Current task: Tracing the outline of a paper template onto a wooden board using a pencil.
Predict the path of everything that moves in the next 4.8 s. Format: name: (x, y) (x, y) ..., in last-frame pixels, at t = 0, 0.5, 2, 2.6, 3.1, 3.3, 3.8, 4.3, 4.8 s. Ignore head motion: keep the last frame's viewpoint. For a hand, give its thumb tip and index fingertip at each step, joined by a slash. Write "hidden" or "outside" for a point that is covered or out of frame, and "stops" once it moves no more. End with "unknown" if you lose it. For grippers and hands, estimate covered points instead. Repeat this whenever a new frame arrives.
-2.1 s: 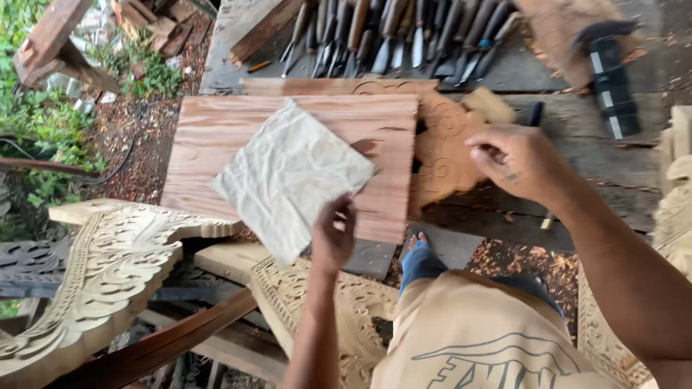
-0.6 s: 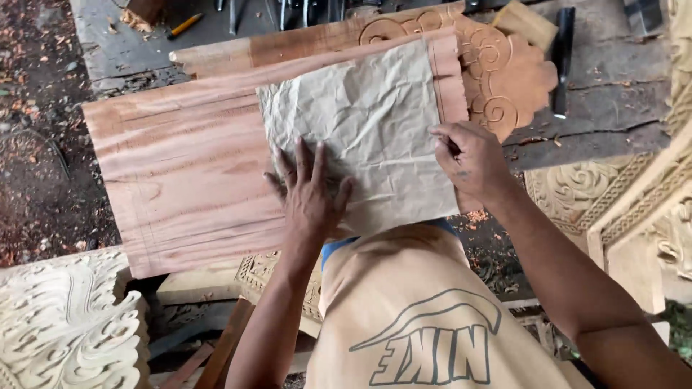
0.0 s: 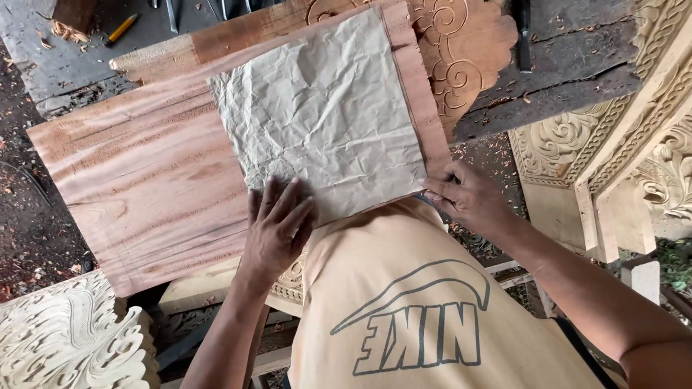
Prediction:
crumpled beige paper template: (322, 119) (333, 124) (311, 124) (322, 120) (332, 123) (342, 117) (339, 121) (339, 125) (333, 120)
left hand: (316, 224)/(314, 199) (260, 191)/(254, 167) (279, 80)/(268, 44) (272, 53)/(273, 39) (276, 49)/(268, 35) (269, 50)/(260, 31) (268, 162)/(251, 142) (270, 171)/(252, 150) (265, 166)/(245, 147)
right hand: (429, 200)/(421, 182) (438, 180)/(437, 170) (401, 129)/(396, 116) (434, 147)/(434, 138) (425, 176)/(440, 159) (441, 149)/(448, 134) (383, 10)/(378, 7) (394, 18)/(386, 10) (409, 79)/(407, 73)

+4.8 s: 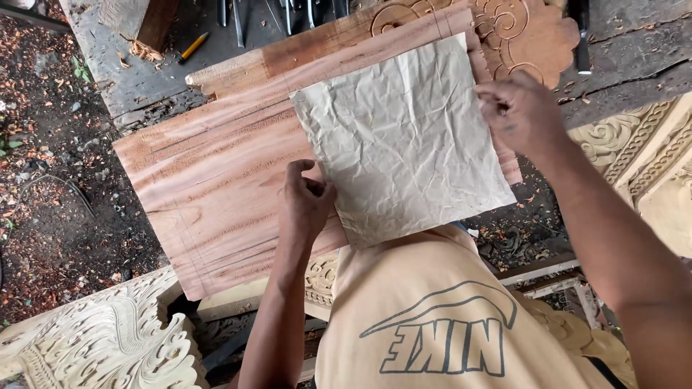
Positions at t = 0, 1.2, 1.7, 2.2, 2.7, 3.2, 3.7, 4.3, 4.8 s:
crumpled beige paper template: (402, 140) (421, 130) (429, 120) (414, 128) (417, 129) (416, 129) (414, 130) (399, 134) (401, 131)
short yellow pencil: hidden hidden hidden hidden (455, 145) (459, 153) (482, 131) hidden hidden
left hand: (331, 185)/(311, 165) (340, 74)/(344, 45) (339, 92)/(346, 79) (367, 159)/(350, 100) (372, 164)/(350, 105) (372, 176)/(342, 118) (387, 190)/(360, 134) (380, 181)/(351, 131) (378, 179)/(351, 128)
right hand: (482, 101)/(480, 95) (429, 168)/(422, 122) (405, 162)/(442, 109) (469, 118)/(458, 111) (430, 167)/(433, 131) (433, 191)/(437, 139) (457, 134)/(457, 111) (442, 78)/(451, 36) (447, 70)/(461, 27)

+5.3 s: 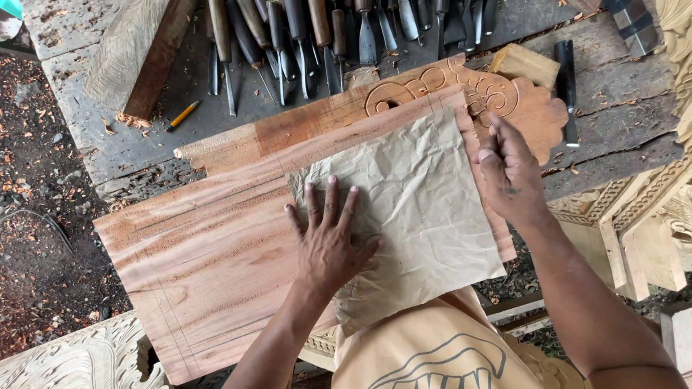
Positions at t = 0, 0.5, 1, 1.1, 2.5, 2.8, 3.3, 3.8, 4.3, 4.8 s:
crumpled beige paper template: (394, 218) (390, 206) (393, 210) (395, 210) (395, 209) (405, 212) (401, 222) (397, 206) (370, 192) (374, 198)
short yellow pencil: (494, 138) (459, 149) (425, 159) (424, 157) hidden hidden hidden hidden hidden hidden
left hand: (381, 242)/(354, 187) (377, 236)/(349, 183) (348, 239)/(313, 191) (349, 238)/(313, 190) (349, 241)/(313, 191) (348, 268)/(319, 199) (347, 273)/(321, 200) (346, 254)/(335, 206) (383, 303)/(377, 271) (337, 257)/(328, 221)
right hand: (487, 151)/(484, 121) (456, 189)/(449, 173) (411, 186)/(415, 151) (406, 186)/(413, 144) (471, 255)/(449, 198) (478, 257)/(459, 194) (477, 270)/(453, 207) (474, 279)/(457, 241) (466, 136)/(456, 118) (461, 253)/(473, 212)

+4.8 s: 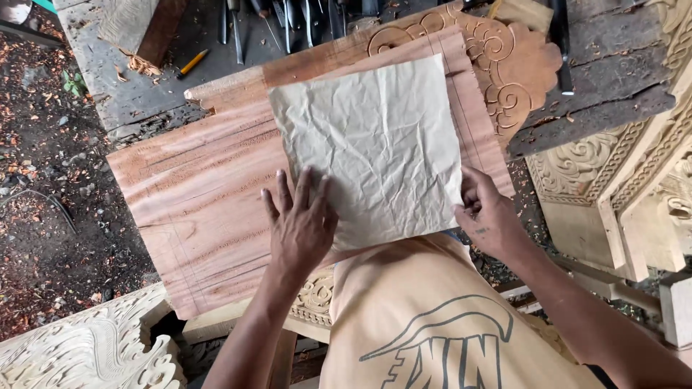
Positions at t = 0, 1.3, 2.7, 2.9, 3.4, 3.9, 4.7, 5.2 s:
crumpled beige paper template: (370, 153) (403, 149) (405, 143) (401, 143) (410, 141) stops
short yellow pencil: hidden (391, 134) hidden (474, 146) (389, 243) (399, 247) stops
left hand: (333, 212)/(325, 175) (333, 160)/(321, 126) (345, 180)/(320, 118) (347, 191)/(320, 118) (349, 186)/(321, 112) (353, 185)/(323, 111) (292, 106)/(294, 60) (306, 111)/(298, 68)
right hand: (454, 209)/(465, 168) (376, 163)/(375, 125) (445, 101)/(455, 70) (449, 139)/(446, 131) (391, 252)/(367, 233) (388, 253)/(373, 241) stops

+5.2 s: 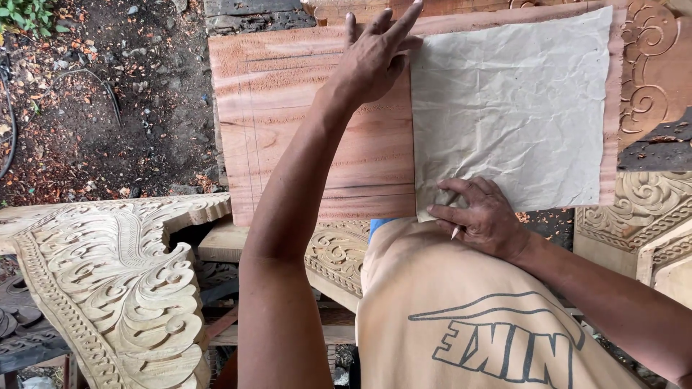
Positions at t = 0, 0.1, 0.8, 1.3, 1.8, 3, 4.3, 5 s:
short yellow pencil: (456, 228) (456, 228) (454, 229) (455, 230) (457, 231) (454, 231) (439, 194) (441, 208)
left hand: (403, 54)/(419, 0) (404, 53)/(420, 2) (419, 77)/(426, 5) (420, 70)/outside (389, 36)/(403, 23) (421, 52)/(422, 49) (414, 111)/(431, 57) (417, 31)/(423, 36)
right hand: (438, 227)/(431, 212) (438, 228)/(430, 212) (437, 227)/(427, 211) (440, 229)/(429, 212) (444, 232)/(430, 215) (440, 230)/(427, 213) (440, 201)/(420, 173) (437, 216)/(413, 185)

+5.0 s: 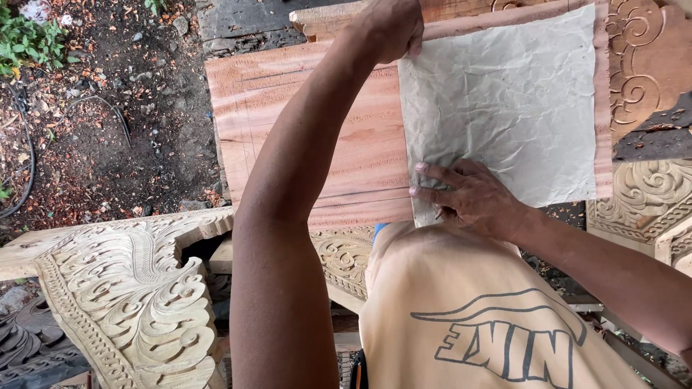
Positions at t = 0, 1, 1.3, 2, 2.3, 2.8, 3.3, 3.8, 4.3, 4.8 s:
crumpled beige paper template: (500, 119) (501, 119) (501, 116) (504, 118) (490, 116) (477, 113) (489, 104) (493, 110) (496, 110) (495, 98)
short yellow pencil: (442, 212) (443, 210) (450, 214) (615, 63) (684, 45) (575, 25) (542, 63) (510, 99) (515, 123) (431, 152)
left hand: (409, 42)/(415, 47) (483, 97)/(480, 57) (493, 112)/(481, 54) (495, 118)/(481, 49) (485, 121)/(469, 50) (473, 117)/(463, 49) (484, 118)/(470, 45) (477, 116)/(461, 61) (487, 184)/(473, 156) (497, 175)/(478, 157)
right hand: (439, 220)/(413, 190) (442, 217)/(416, 192) (450, 219)/(426, 198) (614, 78)/(618, 48) (680, 57)/(689, 27) (548, 65)/(553, 37) (541, 82)/(554, 25) (495, 165)/(498, 104) (502, 152)/(495, 104) (430, 161)/(413, 162)

